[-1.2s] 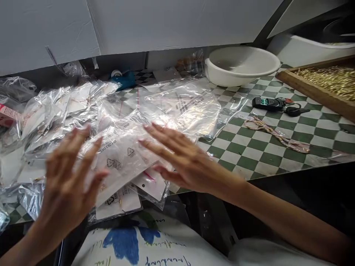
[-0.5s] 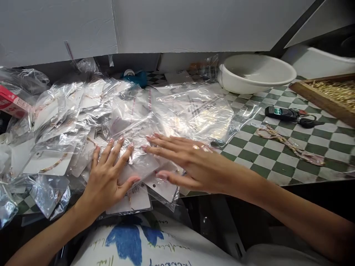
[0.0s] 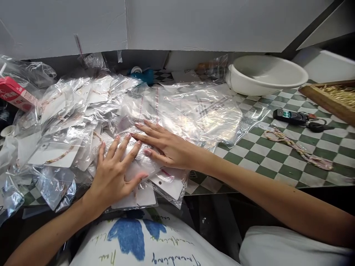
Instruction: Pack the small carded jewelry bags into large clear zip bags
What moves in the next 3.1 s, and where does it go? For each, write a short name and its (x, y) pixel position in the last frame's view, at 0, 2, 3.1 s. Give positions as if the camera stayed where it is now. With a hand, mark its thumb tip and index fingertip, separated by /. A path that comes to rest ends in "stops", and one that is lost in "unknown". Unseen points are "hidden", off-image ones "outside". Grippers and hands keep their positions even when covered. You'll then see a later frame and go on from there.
large clear bag filled with jewelry cards: (139, 154) (251, 119) (251, 119)
right hand: (145, 152)/(131, 133) (288, 99)/(295, 87) (169, 161)/(163, 146)

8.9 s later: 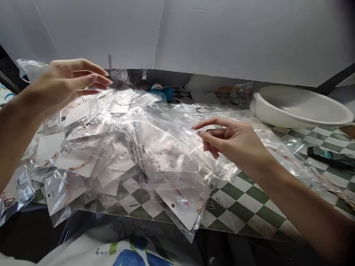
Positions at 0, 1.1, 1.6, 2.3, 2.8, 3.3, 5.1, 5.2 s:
empty large clear bag with warning text: (158, 148) (168, 142) (187, 161) stops
small bag with gold bracelet on white card: hidden (125, 76) (200, 116) (197, 107) (222, 121) (219, 126) (207, 122) (186, 135)
left hand: (99, 84)/(104, 80) (130, 87)/(122, 70) (238, 101)/(210, 107) (195, 106)/(181, 104) (214, 99)/(196, 103) (204, 128)/(198, 130) (188, 123)/(186, 125) (187, 145)/(184, 143)
right hand: (194, 134)/(193, 131) (180, 153)/(169, 133) (218, 130)/(210, 125) (224, 120)/(213, 114) (235, 114)/(232, 115) (239, 116)/(227, 128) (247, 112)/(216, 122) (241, 113)/(212, 116)

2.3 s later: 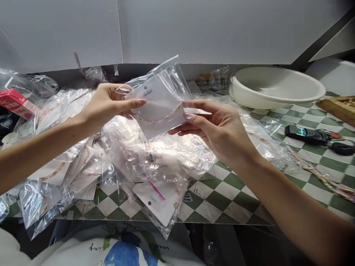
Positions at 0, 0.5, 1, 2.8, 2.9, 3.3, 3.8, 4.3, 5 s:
small bag with gold bracelet on white card: (157, 102) (183, 114) (179, 119) (159, 117) (143, 133) (147, 137) (156, 117) (157, 111) (153, 112)
left hand: (152, 101)/(143, 100) (162, 93)/(156, 98) (163, 123)/(161, 125) (142, 120)/(143, 122) (142, 143)/(142, 141) (131, 153)/(130, 160) (148, 130)/(145, 127) (153, 128)/(145, 107) (157, 135)/(152, 126)
right hand: (181, 113)/(175, 107) (192, 105)/(192, 106) (194, 107)/(190, 120) (192, 103)/(169, 117) (189, 104)/(169, 110) (154, 151)/(157, 110) (174, 131)/(179, 105) (166, 139)/(192, 81) (173, 125)/(179, 145)

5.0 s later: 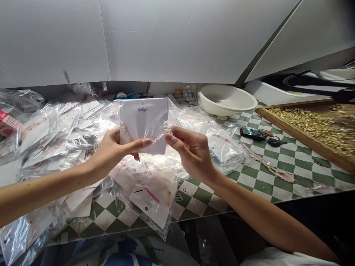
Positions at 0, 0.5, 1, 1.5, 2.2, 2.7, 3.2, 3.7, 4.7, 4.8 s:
small bag with gold bracelet on white card: (144, 126) (149, 123) (145, 124) (146, 125) (147, 123) (151, 128) (160, 123) (159, 129) (170, 134) (170, 136)
left hand: (149, 145)/(144, 137) (164, 148)/(156, 142) (161, 151)/(148, 141) (159, 143)/(146, 136) (161, 136)/(149, 131) (161, 127)/(146, 135) (172, 128)/(154, 125) (176, 122)/(156, 120) (181, 131)/(174, 129) (182, 133)/(174, 129)
right hand: (162, 136)/(168, 152) (171, 124)/(168, 134) (169, 127)/(173, 134) (168, 131)/(169, 134) (170, 123)/(171, 123) (175, 120)/(171, 131) (193, 113)/(185, 127) (189, 119)/(184, 133) (209, 117)/(181, 135) (210, 118)/(183, 138)

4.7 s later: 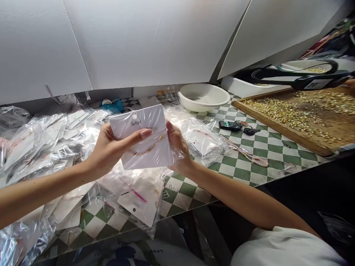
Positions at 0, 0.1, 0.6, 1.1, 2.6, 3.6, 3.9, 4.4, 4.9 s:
small bag with gold bracelet on white card: (141, 137) (141, 138) (136, 140) (139, 143) (130, 141) (128, 140) (129, 147) (128, 144) (131, 136)
left hand: (149, 134)/(145, 132) (149, 135)/(145, 132) (151, 134)/(145, 131) (164, 159)/(148, 140) (143, 165)/(139, 138) (133, 129)/(133, 125) (137, 136)/(130, 137) (136, 135)/(132, 134) (131, 136)/(132, 130)
right hand: (167, 120)/(155, 137) (166, 121)/(157, 139) (158, 126)/(166, 144) (158, 125)/(170, 141) (149, 132)/(151, 146) (153, 124)/(152, 120) (146, 137)/(153, 139) (147, 127)/(145, 136) (148, 130)/(147, 127)

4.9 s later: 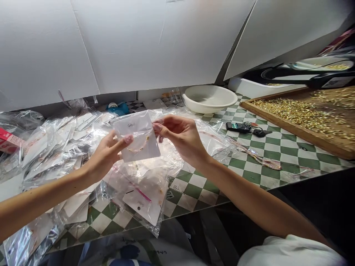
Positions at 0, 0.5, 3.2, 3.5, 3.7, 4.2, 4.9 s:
empty large clear bag with warning text: (139, 170) (139, 170) (80, 137) (63, 113) (76, 134) (91, 148) (92, 151)
small bag with gold bracelet on white card: (136, 136) (150, 136) (130, 154) (127, 139) (132, 157) (132, 156) (141, 140)
left hand: (136, 136)/(137, 131) (150, 156)/(149, 142) (59, 136)/(65, 153) (38, 125)/(65, 137) (42, 121)/(63, 132) (70, 140)/(66, 144) (69, 132)/(81, 133)
right hand: (152, 130)/(151, 128) (155, 133)/(155, 126) (136, 161)/(131, 162) (127, 140)/(132, 141) (134, 152)/(137, 157) (133, 151)/(133, 149) (141, 137)/(144, 132)

